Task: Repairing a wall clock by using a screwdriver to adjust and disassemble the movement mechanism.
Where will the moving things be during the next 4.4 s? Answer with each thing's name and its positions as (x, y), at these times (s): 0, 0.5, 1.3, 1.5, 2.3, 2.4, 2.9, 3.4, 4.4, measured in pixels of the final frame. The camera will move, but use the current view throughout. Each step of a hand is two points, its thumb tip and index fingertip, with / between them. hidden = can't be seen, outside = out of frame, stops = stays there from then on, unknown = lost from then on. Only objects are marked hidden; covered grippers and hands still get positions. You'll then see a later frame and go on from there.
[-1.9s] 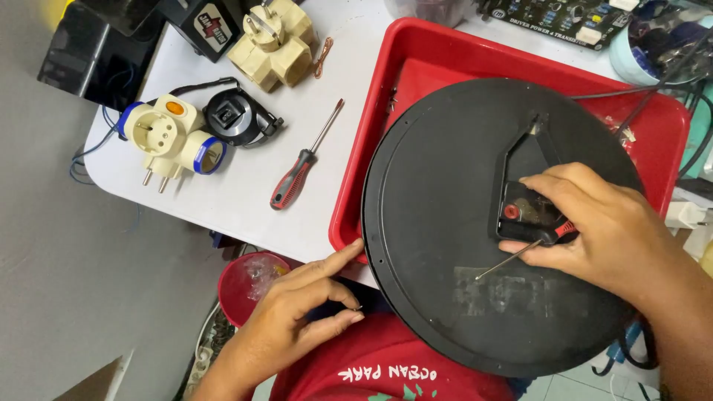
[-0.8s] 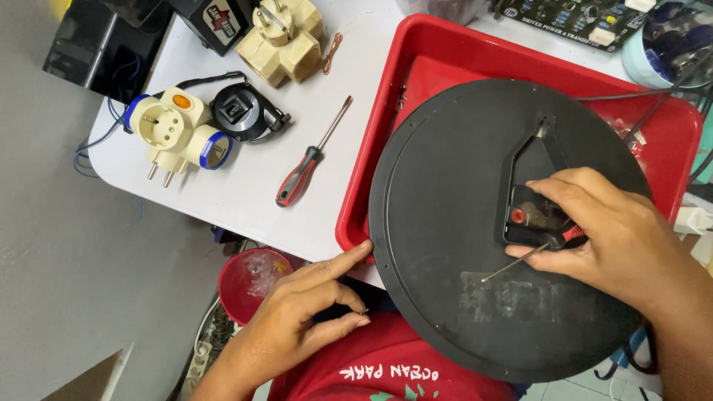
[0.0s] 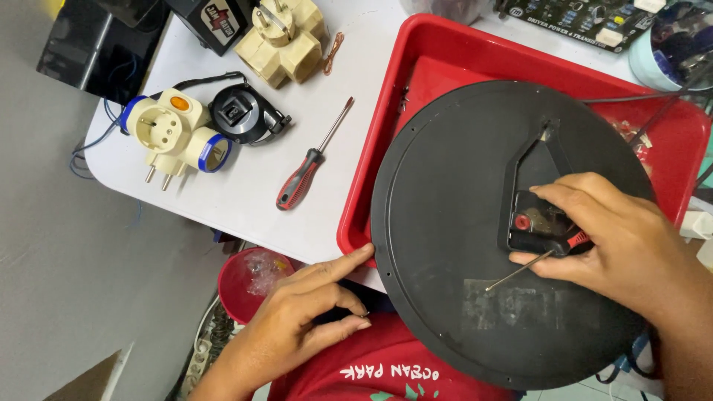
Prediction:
screwdriver with ribbed red handle and black cap: (558, 248) (566, 251) (568, 253) (564, 253) (561, 249) (559, 250) (557, 243) (572, 257) (499, 277)
small metal screw: (367, 314) (360, 305) (360, 310) (361, 310) (363, 310) (364, 310) (375, 273) (380, 272) (394, 280)
left hand: (365, 324)/(362, 317) (358, 313)/(355, 308) (359, 318)/(356, 313) (361, 317)/(358, 312) (362, 319)/(359, 312) (361, 316)/(359, 311) (362, 283)/(371, 271) (373, 278)/(378, 269) (392, 288)/(392, 264)
right hand: (520, 261)/(538, 192) (525, 258)/(545, 191) (525, 259)/(544, 192) (522, 257)/(542, 193) (523, 265)/(535, 196) (521, 262)/(537, 196) (522, 277)/(545, 177) (554, 263)/(557, 209) (532, 285)/(510, 268)

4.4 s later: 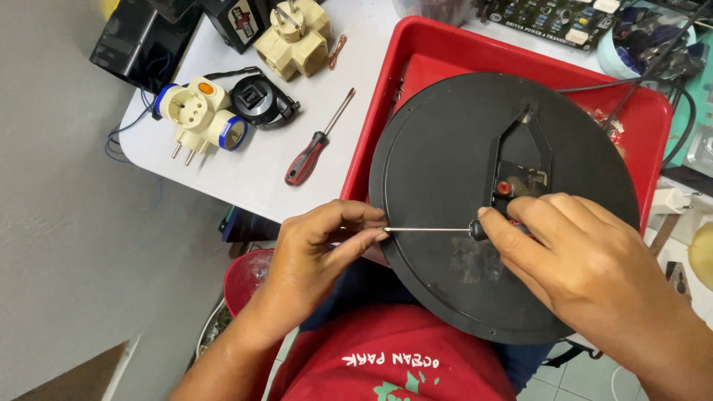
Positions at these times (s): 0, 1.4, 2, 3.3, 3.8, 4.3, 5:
screwdriver with ribbed red handle and black cap: (479, 229) (485, 226) (400, 173) (412, 209) (406, 202) (405, 203) (416, 203)
small metal screw: (385, 229) (386, 223) (387, 226) (385, 231) (385, 234) (389, 238) (394, 242)
left hand: (384, 236)/(383, 216) (383, 230)/(382, 225) (385, 231)/(383, 227) (378, 237)/(381, 231) (371, 233)/(379, 224) (392, 229)/(392, 224) (368, 247)/(349, 263)
right hand: (508, 235)/(488, 219) (506, 253)/(504, 213) (387, 178)/(393, 165) (431, 221)/(377, 181) (400, 226)/(424, 197) (372, 230)/(447, 194) (388, 218)/(462, 194)

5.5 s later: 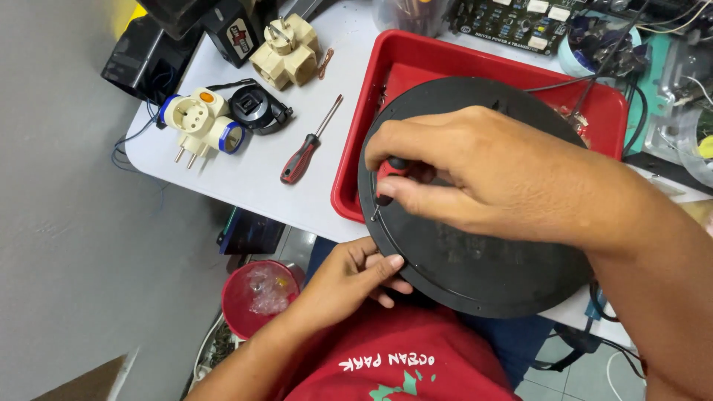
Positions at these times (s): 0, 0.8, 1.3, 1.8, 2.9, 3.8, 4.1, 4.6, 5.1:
small metal screw: (373, 218) (373, 221) (373, 222) (375, 224) hidden (404, 216) (393, 218) (391, 219) (397, 219)
left hand: (400, 259)/(413, 253) (402, 260)/(410, 262) (402, 260)/(409, 249) (404, 262)/(409, 253) (444, 98)/(432, 79) (441, 101)/(434, 80) stops
right hand: (379, 190)/(380, 182) (387, 171)/(381, 157) (404, 191)/(396, 181) (372, 173)/(416, 168) (395, 187)/(378, 165) (397, 186)/(406, 178) (370, 186)/(417, 163) (357, 180)/(418, 181) (396, 188)/(397, 179)

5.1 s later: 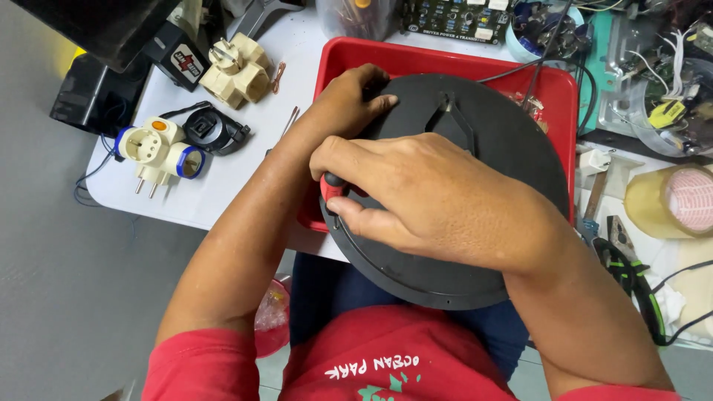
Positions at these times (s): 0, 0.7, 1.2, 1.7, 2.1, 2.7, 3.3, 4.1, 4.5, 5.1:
round black wall clock: (444, 192) (445, 191) (445, 191) (442, 192) (438, 186) (452, 187) (463, 182) (457, 191) (439, 202) (441, 226)
screwdriver with ribbed red handle and black cap: (332, 189) (333, 188) (332, 186) (635, 161) (550, 350) (513, 344) (514, 345) (530, 341) (515, 332) (572, 305)
left hand: (395, 100)/(389, 79) (396, 99)/(391, 81) (397, 101)/(391, 79) (395, 98)/(389, 81) (413, 85)/(405, 79) (416, 72)/(404, 61) (415, 64)/(407, 43) (370, 98)/(367, 75) (323, 147)/(323, 116) (325, 185)/(329, 178)
right hand: (336, 196)/(336, 186) (323, 200)/(354, 174) (321, 204)/(341, 189) (665, 151)/(675, 119) (544, 309)/(512, 301) (506, 300)/(511, 327) (513, 304)/(522, 337) (534, 295)/(529, 293) (512, 297)/(510, 280) (575, 264)/(592, 240)

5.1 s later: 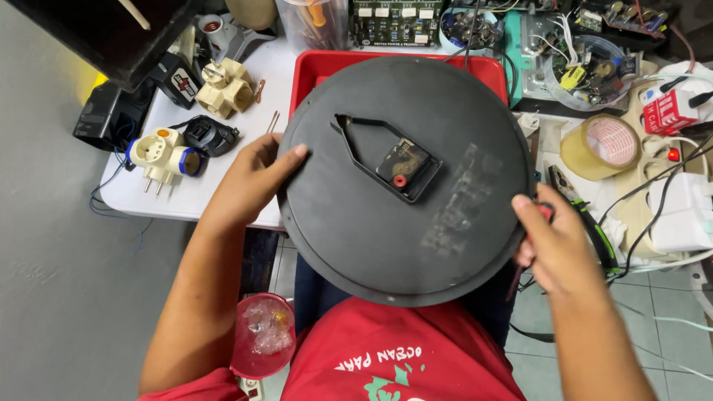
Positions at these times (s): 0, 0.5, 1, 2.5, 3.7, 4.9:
round black wall clock: (404, 180) (429, 196) (425, 161) (415, 122) (395, 127) (400, 118)
screwdriver with ribbed red handle and black cap: (530, 239) (537, 100) (443, 35) (356, 24) (333, 39) (508, 226)
left hand: (302, 148)/(306, 148) (346, 279)/(340, 259) (407, 268)/(423, 271) (483, 212)/(495, 221) (457, 203)/(482, 209) (315, 192)/(327, 181)
right hand: (521, 199)/(538, 185) (504, 105)/(498, 101) (409, 57)/(424, 56) (340, 64)/(353, 45) (320, 71)/(326, 56) (475, 214)/(489, 191)

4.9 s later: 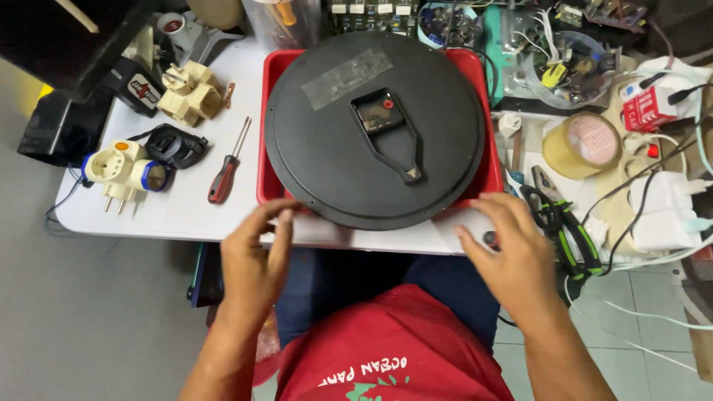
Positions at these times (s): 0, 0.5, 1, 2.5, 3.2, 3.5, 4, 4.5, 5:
round black wall clock: (375, 130) (378, 131) (378, 129) (419, 145) stops
screwdriver with ribbed red handle and black cap: (491, 239) (498, 200) (498, 205) (543, 227) (586, 232) (596, 226) (602, 236) (449, 344) (466, 332)
small metal screw: hidden hidden hidden hidden hidden hidden hidden (397, 325) (416, 314)
left hand: (289, 213)/(301, 200) (302, 192)/(265, 161) (297, 189)/(269, 158) (340, 209)/(312, 175) (276, 87)/(282, 99) (281, 93)/(281, 106) (244, 118)/(247, 118) (390, 327)/(391, 328) (419, 316)/(416, 318)
right hand: (457, 228)/(471, 204) (468, 189)/(478, 152) (471, 192)/(476, 157) (515, 215)/(523, 176) (553, 209)/(559, 187) (565, 205)/(567, 184) (565, 208)/(564, 191) (412, 322)/(404, 301) (416, 312)/(420, 306)

